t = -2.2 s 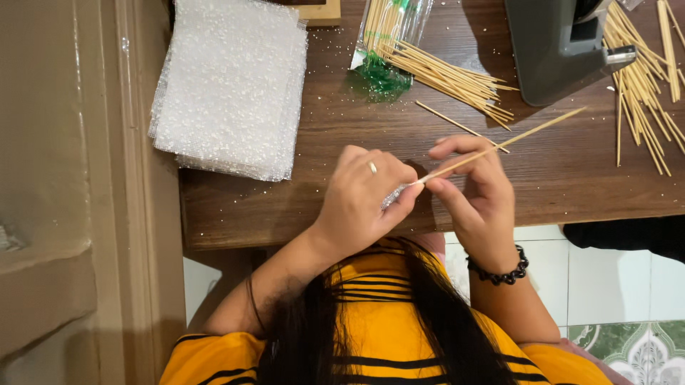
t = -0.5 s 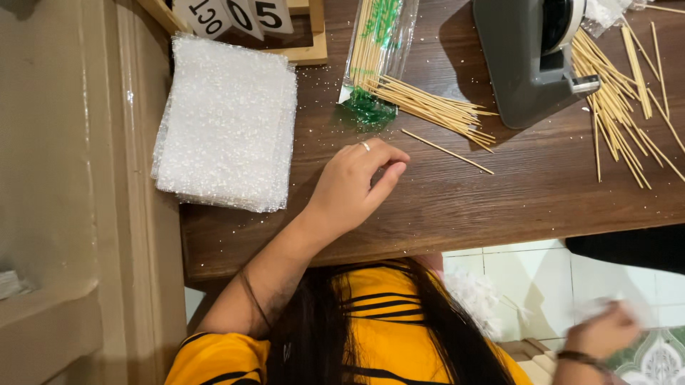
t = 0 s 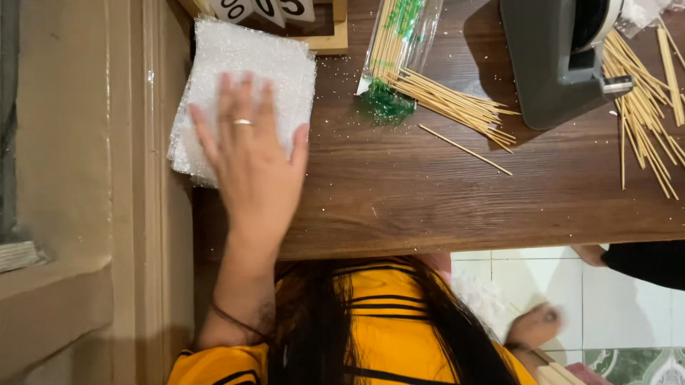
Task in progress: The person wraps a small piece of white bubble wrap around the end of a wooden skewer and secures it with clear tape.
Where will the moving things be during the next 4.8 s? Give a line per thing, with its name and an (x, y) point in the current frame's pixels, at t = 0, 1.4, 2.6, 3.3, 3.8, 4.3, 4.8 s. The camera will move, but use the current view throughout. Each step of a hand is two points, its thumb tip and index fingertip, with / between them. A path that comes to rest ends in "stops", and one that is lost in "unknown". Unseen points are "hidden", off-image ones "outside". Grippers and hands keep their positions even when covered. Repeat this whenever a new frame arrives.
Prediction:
small white speckled wrap sheet: hidden (418, 185) (459, 208) (417, 189) (409, 201) (403, 197) (408, 185)
bunch of white speckled wrap sheets: (248, 96) (356, 138) (313, 119) (257, 116) stops
left hand: (310, 124)/(278, 87) (416, 233)/(412, 222) (257, 130)/(244, 96) (408, 221)/(407, 196) (405, 221)/(407, 188) (433, 266)/(431, 230) (428, 246)/(430, 215)
right hand: (549, 306)/(553, 310) (433, 214)/(421, 208) (509, 210)/(499, 213) (435, 225)/(427, 218) (426, 200)/(431, 195) (424, 194)/(428, 187) (438, 182)/(443, 174)

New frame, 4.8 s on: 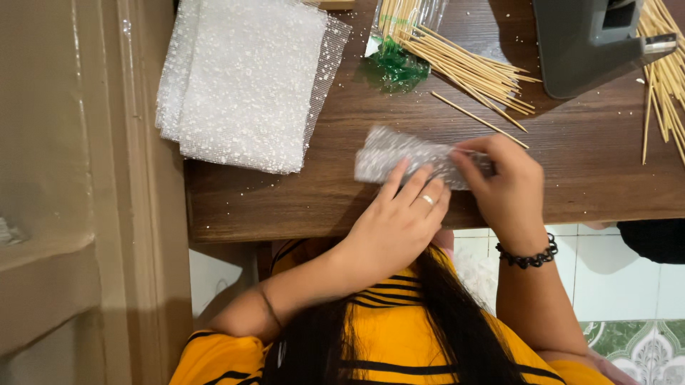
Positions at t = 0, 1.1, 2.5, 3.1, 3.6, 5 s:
small white speckled wrap sheet: (420, 160) (422, 143) (436, 148) (438, 153) (438, 147) (438, 182)
left hand: (440, 225)/(445, 193) (444, 218)/(439, 142) (419, 185)/(430, 124) (420, 188)/(432, 128) (425, 212)/(440, 147) (428, 203)/(440, 174)
right hand: (452, 157)/(458, 149) (447, 145)/(458, 143) (438, 177)/(429, 161) (441, 179)/(432, 161) (438, 180)/(434, 161) (445, 231)/(436, 221)

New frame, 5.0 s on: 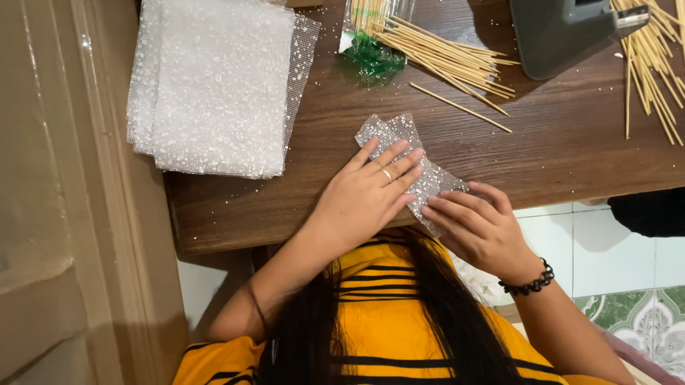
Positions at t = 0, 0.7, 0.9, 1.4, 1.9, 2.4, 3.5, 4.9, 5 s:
small white speckled wrap sheet: (422, 174) (403, 156) (400, 149) (403, 150) (414, 157) (413, 163) (448, 179) (452, 168) (453, 168)
left hand: (414, 196)/(424, 167) (399, 185)/(407, 170) (401, 185)/(412, 175) (403, 187)/(408, 179) (416, 219)/(407, 192) (416, 230)/(411, 202) (422, 194)/(417, 184) (427, 199)/(429, 188) (426, 197)/(431, 188)
right hand: (433, 223)/(423, 214) (426, 153)/(428, 146) (428, 149)/(430, 144) (415, 191)/(414, 181) (410, 225)/(415, 186) (411, 224)/(413, 202) (502, 146)/(497, 123) (446, 175)/(470, 169) (446, 174)/(470, 172)

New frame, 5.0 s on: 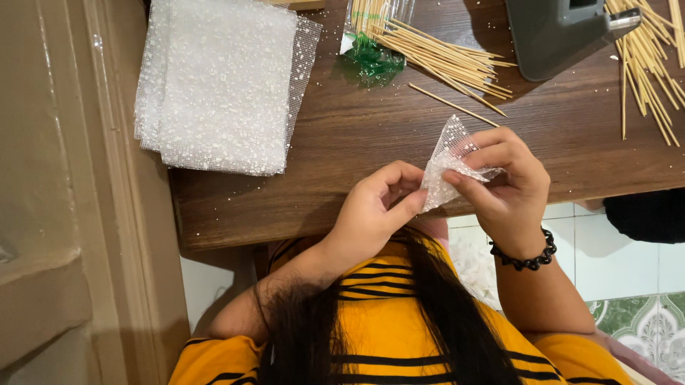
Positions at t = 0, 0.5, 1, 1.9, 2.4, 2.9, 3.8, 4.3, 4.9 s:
small white speckled wrap sheet: (451, 165) (440, 133) (428, 142) (408, 142) (371, 129) (368, 129) stops
single wooden skewer: (457, 107) (457, 107) (457, 107) (457, 107) (455, 107) (493, 117) (420, 168) (416, 174) (410, 174)
left hand: (424, 193)/(430, 185) (422, 158)/(412, 165) (434, 168)/(415, 162) (423, 164)/(402, 158) (390, 137)/(376, 137) (388, 139)/(375, 138) (384, 141)/(373, 134) (383, 144)/(371, 133) (381, 149)/(369, 132)
right hand: (444, 171)/(467, 168) (442, 175)/(455, 137) (420, 189)/(420, 189) (425, 170)/(429, 173) (451, 114)/(458, 101) (496, 114)/(484, 107) (425, 170)/(414, 158) (422, 181)/(396, 157) (418, 183)/(395, 156)

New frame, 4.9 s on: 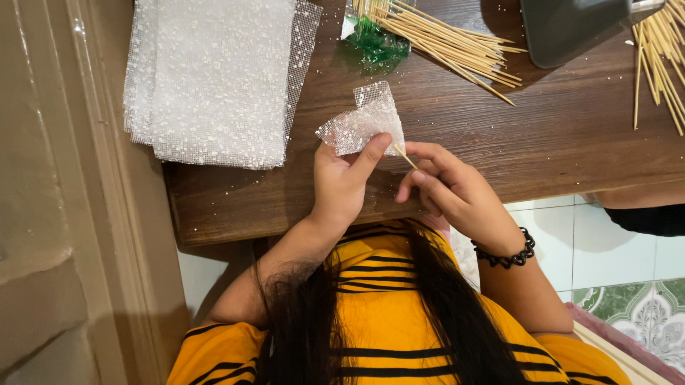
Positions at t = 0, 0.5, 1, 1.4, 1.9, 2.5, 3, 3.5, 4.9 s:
small white speckled wrap sheet: (366, 122) (371, 127) (374, 130) (375, 130) (380, 133) (406, 208) (417, 203) (431, 188) hidden
single wooden skewer: (415, 168) (420, 163) (424, 170) (419, 165) (425, 165) hidden hidden (460, 187) (463, 181)
left hand: (385, 142)/(371, 123) (397, 149)/(382, 129) (400, 151)/(391, 135) (399, 150)/(394, 142) (404, 162)/(398, 144) (448, 178)/(457, 171) (444, 193)/(434, 200) (443, 187)/(427, 188) (451, 178)/(435, 179)
right hand: (422, 177)/(399, 149) (429, 176)/(406, 149) (426, 177)/(406, 153) (420, 170)/(411, 150) (425, 169)/(421, 158) (471, 210)/(452, 204) (479, 195)/(459, 190) (470, 197)/(469, 184) (462, 190)/(469, 176)

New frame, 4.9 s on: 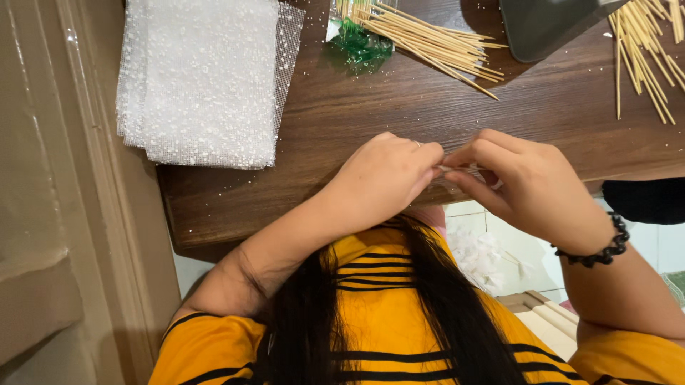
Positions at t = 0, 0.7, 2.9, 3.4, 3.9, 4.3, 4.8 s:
small white speckled wrap sheet: hidden (426, 168) (399, 161) (399, 162) (396, 162) (397, 159) (401, 163)
single wooden skewer: (445, 169) (471, 166) (467, 158) (467, 160) (466, 160) (470, 157) (481, 163)
piece of clear tape: hidden hidden hidden (607, 37) (606, 12) (602, 12) hidden
left hand: (438, 169)/(423, 171) (431, 171)/(416, 175) (406, 162)/(403, 161) stops

